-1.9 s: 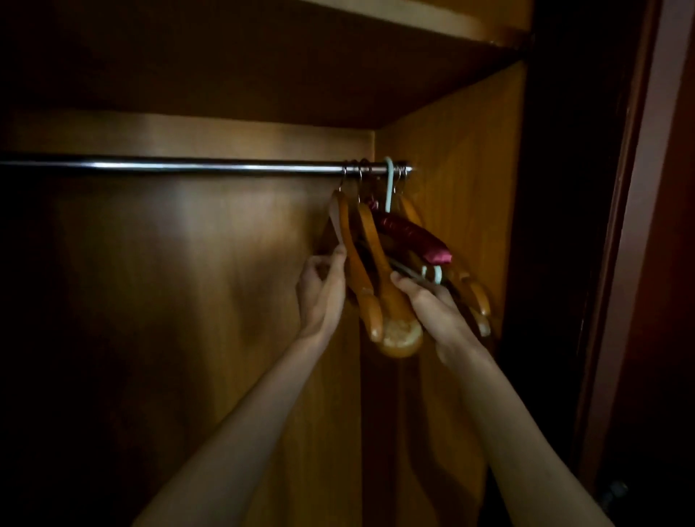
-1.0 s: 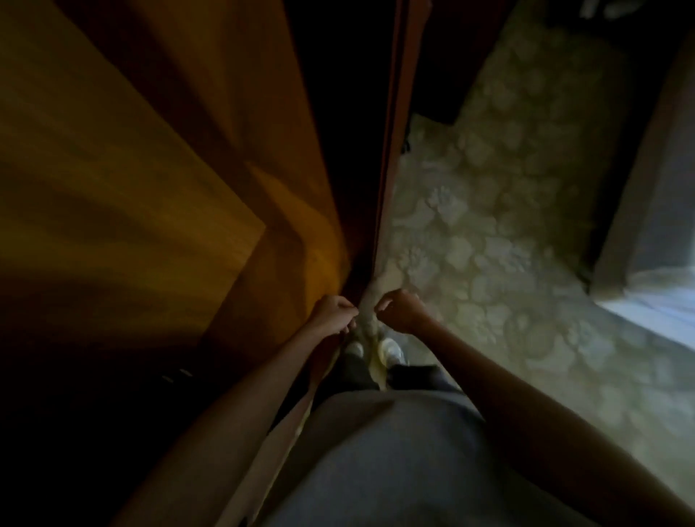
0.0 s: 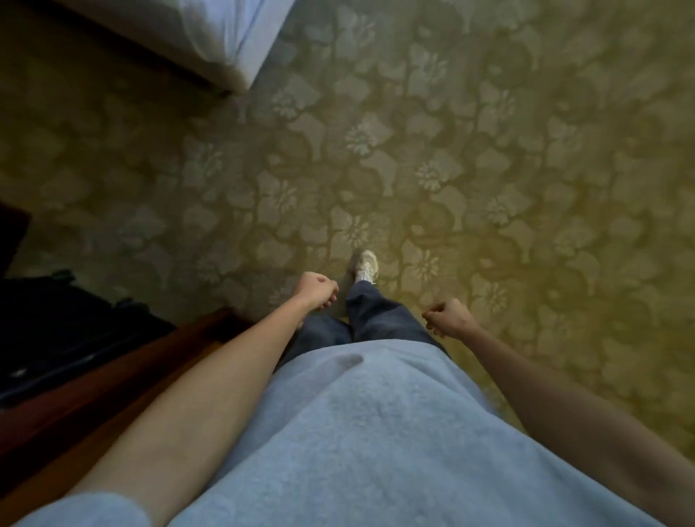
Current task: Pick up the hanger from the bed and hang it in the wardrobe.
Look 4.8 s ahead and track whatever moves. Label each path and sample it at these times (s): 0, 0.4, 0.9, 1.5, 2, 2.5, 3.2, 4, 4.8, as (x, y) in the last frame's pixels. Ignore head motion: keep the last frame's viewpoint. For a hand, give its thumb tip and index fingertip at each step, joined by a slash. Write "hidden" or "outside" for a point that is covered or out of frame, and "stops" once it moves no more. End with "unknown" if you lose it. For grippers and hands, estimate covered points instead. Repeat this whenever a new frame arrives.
left hand: (333, 287)/(337, 294) (357, 210)/(360, 220) (316, 126)/(319, 135) outside outside outside outside outside outside
right hand: (432, 317)/(428, 326) (449, 260)/(446, 271) (421, 79)/(414, 88) outside outside outside outside outside outside

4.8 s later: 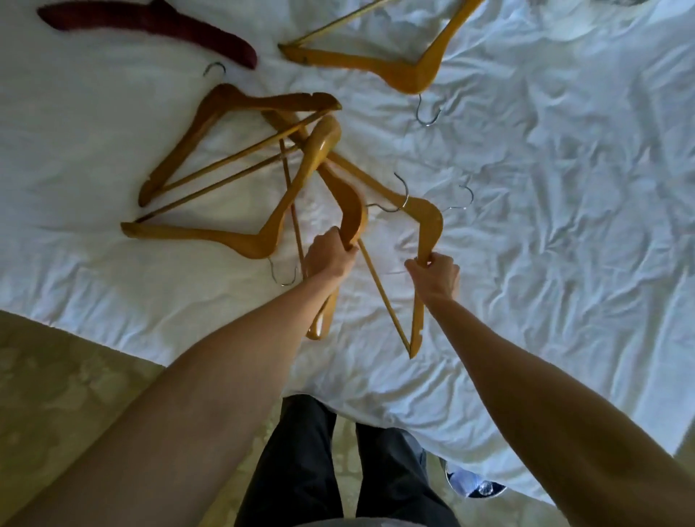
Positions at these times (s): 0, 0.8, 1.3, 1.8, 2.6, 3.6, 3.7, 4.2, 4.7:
wide-shouldered wooden hanger: (345, 212) (355, 424) outside outside outside outside outside outside hidden
slim wooden hanger: (421, 234) (446, 464) outside outside outside outside outside outside hidden
left hand: (356, 243)/(344, 243) (395, 503)/(391, 506) outside outside outside outside outside outside unknown
right hand: (409, 262)/(412, 268) (446, 523)/outside outside outside outside outside outside outside unknown

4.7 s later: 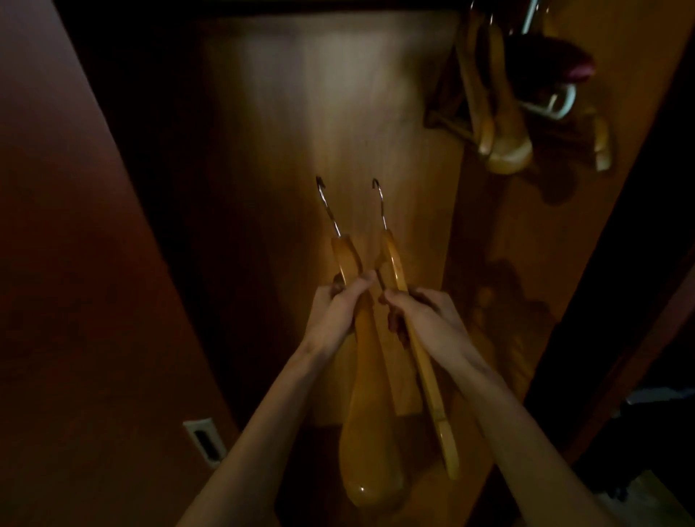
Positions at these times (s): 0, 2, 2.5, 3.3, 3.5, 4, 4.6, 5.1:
wide-shouldered wooden hanger: (367, 364) (444, 139) (456, 129) hidden hidden hidden hidden hidden
slim wooden hanger: (417, 348) (462, 111) (469, 103) hidden hidden hidden hidden hidden
left hand: (371, 273)/(380, 301) (448, 58)/(456, 102) (418, 227)/(423, 242) (443, 470)/(438, 460) (463, 514)/(455, 509) outside outside outside
right hand: (387, 288)/(380, 304) (452, 88)/(441, 98) (446, 225)/(437, 225) (460, 484)/(456, 481) outside outside outside unknown

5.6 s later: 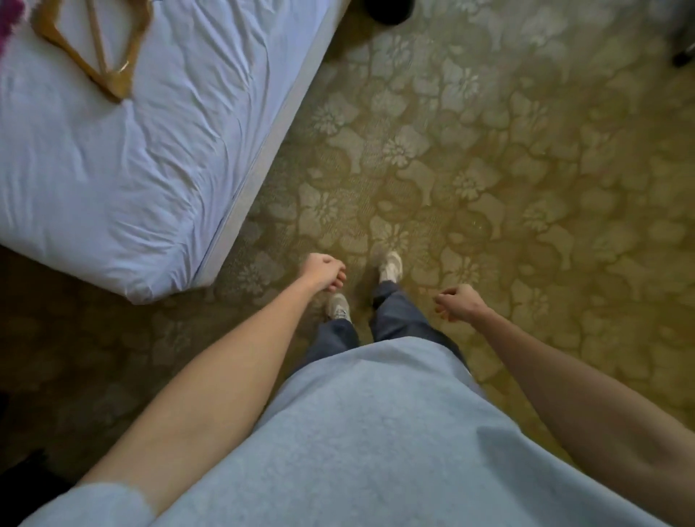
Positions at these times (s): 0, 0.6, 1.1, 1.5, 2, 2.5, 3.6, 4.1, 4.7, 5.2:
wide wooden hanger with worn tip: (130, 43) (130, 43) (130, 43) (130, 43) (130, 43) (130, 43) (149, 30) outside outside outside
left hand: (339, 266)/(344, 273) (358, 78)/(363, 85) (282, 31)/(290, 28) outside outside outside (137, 30)/(135, 27) outside outside outside
right hand: (439, 299)/(437, 306) (460, 93)/(459, 107) outside outside outside outside outside outside outside outside

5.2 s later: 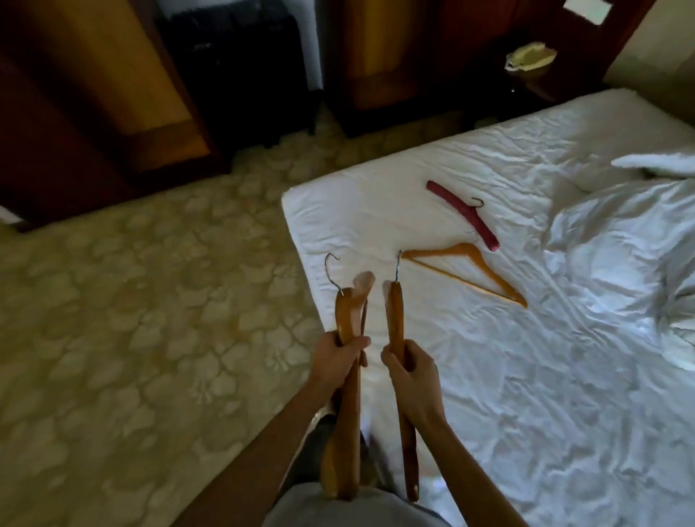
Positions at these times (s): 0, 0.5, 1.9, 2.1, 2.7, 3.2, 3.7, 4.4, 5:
wide wooden hanger with worn tip: (347, 389) (158, 323) outside outside outside outside outside outside outside
darker notched wooden hanger: (402, 386) (184, 296) outside outside outside outside outside outside outside
left hand: (366, 335)/(364, 352) (161, 263)/(166, 275) outside outside outside outside outside outside outside
right hand: (386, 352)/(386, 360) (165, 273)/(165, 279) outside outside outside outside outside outside outside

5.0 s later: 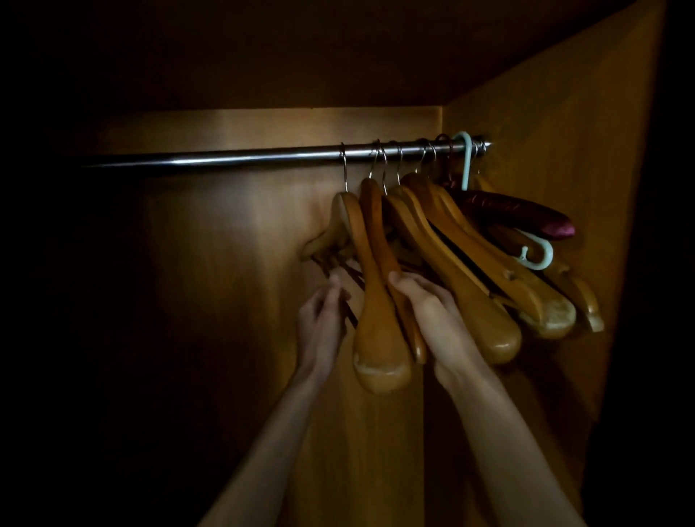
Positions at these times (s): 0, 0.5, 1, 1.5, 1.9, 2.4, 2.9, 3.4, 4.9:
darker notched wooden hanger: (391, 272) (403, 262) hidden hidden hidden hidden hidden hidden hidden
left hand: (336, 278)/(351, 298) (387, 500)/(399, 524) outside outside unknown
right hand: (391, 270)/(381, 276) (401, 487)/(390, 482) outside unknown

